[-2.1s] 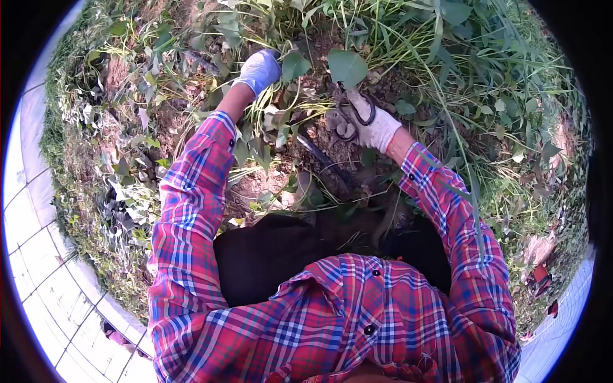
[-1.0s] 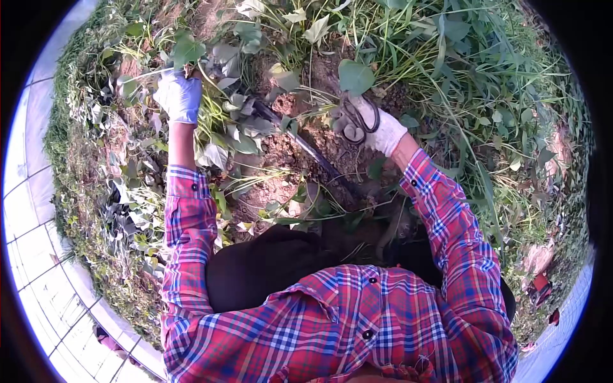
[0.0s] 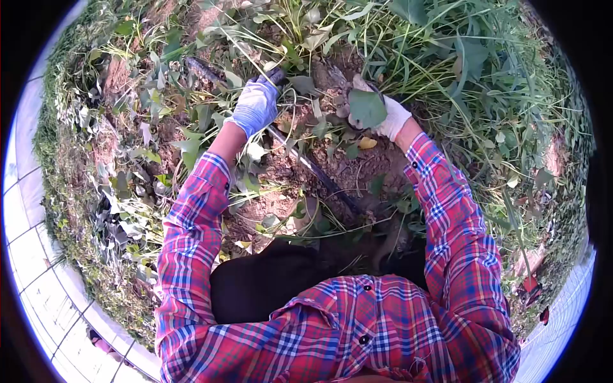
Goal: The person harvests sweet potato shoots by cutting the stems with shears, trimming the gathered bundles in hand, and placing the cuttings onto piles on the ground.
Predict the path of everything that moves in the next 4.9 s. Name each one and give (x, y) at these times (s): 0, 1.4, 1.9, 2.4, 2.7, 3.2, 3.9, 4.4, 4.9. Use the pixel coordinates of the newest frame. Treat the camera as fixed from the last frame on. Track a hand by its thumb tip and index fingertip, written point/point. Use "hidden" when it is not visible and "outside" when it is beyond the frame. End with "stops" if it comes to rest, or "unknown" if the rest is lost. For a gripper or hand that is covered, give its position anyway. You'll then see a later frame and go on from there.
black metal shears: (352, 94) (344, 85) (341, 86) (331, 76) (296, 96) (335, 66) (319, 46) (301, 33) (346, 62)
bundle of sweet potato shoots: (251, 120) (300, 42) (282, 58) (98, 124) (205, 107) (250, 109) (245, 87) (244, 88) (288, 46)
left hand: (273, 96)/(281, 81) (321, 39)/(320, 35) (304, 37)/(303, 33) (67, 113)/(61, 117) (200, 76)/(196, 70) (254, 86)/(246, 86) (243, 59)/(234, 56) (247, 59)/(238, 57) (290, 12)/(289, 12)
right hand: (356, 85)/(343, 92) (351, 72)/(335, 78) (349, 84)/(338, 86) (332, 66)/(322, 77) (288, 94)/(290, 111) (332, 61)/(324, 77) (311, 39)/(311, 58) (289, 28)/(295, 46) (335, 56)/(343, 78)

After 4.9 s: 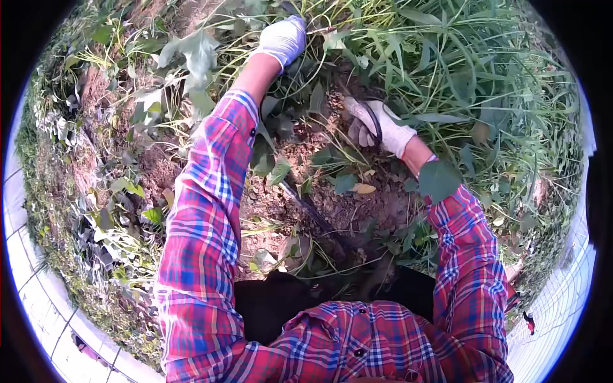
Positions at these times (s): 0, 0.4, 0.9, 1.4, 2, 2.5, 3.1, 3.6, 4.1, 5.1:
black metal shears: (358, 107) (394, 151) (311, 242) (302, 337) outside (459, 272) (409, 195) (391, 186) (388, 188) (427, 186)
bundle of sweet potato shoots: (290, 72) (294, 68) (253, 252) (258, 325) outside (333, 346) (289, 174) (278, 186) (281, 179) (313, 202)
left hand: (298, 32)/(295, 30) (296, 35)/(294, 36) (263, 257)/(270, 240) (239, 326)/(226, 317) outside (381, 337)/(384, 324) (319, 148)/(316, 139) (299, 163)/(300, 154) (303, 161)/(299, 149) (346, 179)/(352, 162)
right hand: (349, 102)/(351, 123) (394, 150)/(387, 160) (326, 266)/(335, 229) (317, 340)/(304, 332) outside (454, 280)/(449, 276) (401, 193)/(402, 197) (387, 182)/(393, 190) (385, 188)/(387, 196) (423, 187)/(420, 172)

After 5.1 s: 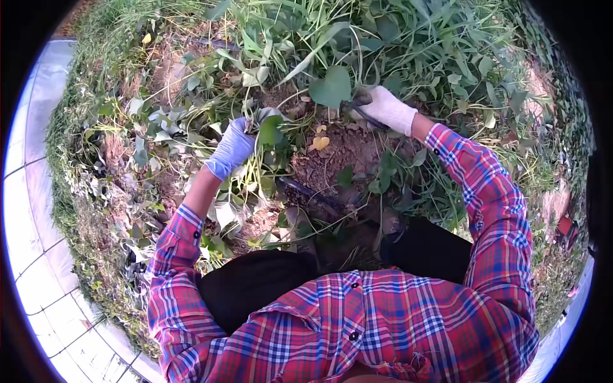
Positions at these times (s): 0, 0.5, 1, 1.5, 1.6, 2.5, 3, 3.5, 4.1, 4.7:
black metal shears: (358, 109) (276, 139) (371, 124) (342, 128) (335, 123) (321, 88) (271, 119) (448, 179) (371, 138) (443, 161)
bundle of sweet potato shoots: (254, 158) (229, 187) (210, 200) (223, 190) (224, 189) (231, 185) (262, 178) (186, 221) (341, 123) (416, 137)
left hand: (271, 131)/(273, 119) (221, 150)/(218, 141) (162, 176)/(156, 169) (209, 160)/(202, 159) (214, 160)/(207, 158) (223, 162)/(218, 159) (261, 147)/(247, 133) (127, 169)/(126, 150) (365, 89)/(348, 84) (436, 114)/(437, 111)
right hand: (351, 111)/(347, 102) (275, 155)/(274, 148) (358, 121)/(354, 127) (338, 121)/(343, 125) (334, 120)/(344, 122) (337, 87)/(331, 80) (269, 139)/(269, 124) (440, 181)/(435, 189) (373, 140)/(369, 142) (460, 162)/(432, 157)

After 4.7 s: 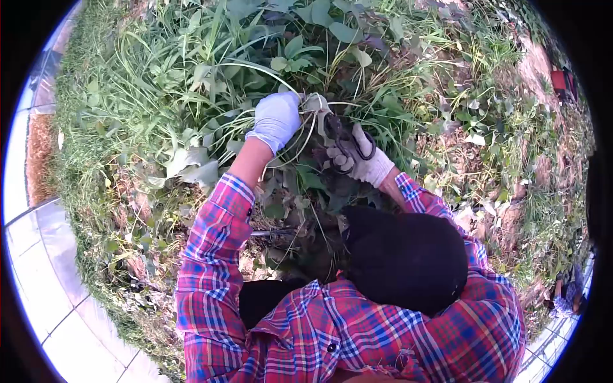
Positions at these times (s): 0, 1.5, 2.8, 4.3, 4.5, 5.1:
black metal shears: (343, 137) (340, 127) (364, 137) (285, 104) (293, 102) (319, 95)
bundle of sweet potato shoots: (292, 144) (292, 130) (276, 147) (130, 168) (267, 101) (224, 145)
tangled sweet potato vine clump: hidden hidden hidden hidden (187, 111) (170, 133)
left hand: (294, 109)/(297, 103) (300, 104)/(299, 92) (295, 107)/(292, 90) (83, 137)/(106, 107) (257, 70)/(255, 67) (218, 117)/(212, 120)
right hand: (361, 124)/(331, 142) (367, 118)/(333, 137) (372, 149)/(352, 154) (277, 102)/(282, 111) (296, 125)/(299, 120) (314, 90)/(311, 103)

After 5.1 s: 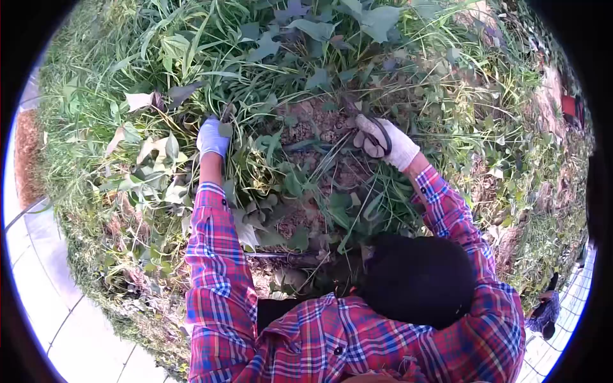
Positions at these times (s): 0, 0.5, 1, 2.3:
black metal shears: (364, 123) (361, 125) (371, 144) (395, 131)
bundle of sweet potato shoots: (235, 158) (251, 155) (327, 110) (192, 148)
tangled sweet potato vine clump: (168, 144) (168, 137) (221, 93) (229, 44)
left hand: (227, 125)/(218, 126) (258, 114)/(250, 95) (336, 79)/(332, 74) (146, 89)/(148, 89)
right hand: (363, 118)/(352, 128) (358, 122)/(352, 133) (385, 124)/(353, 143) (407, 118)/(376, 131)

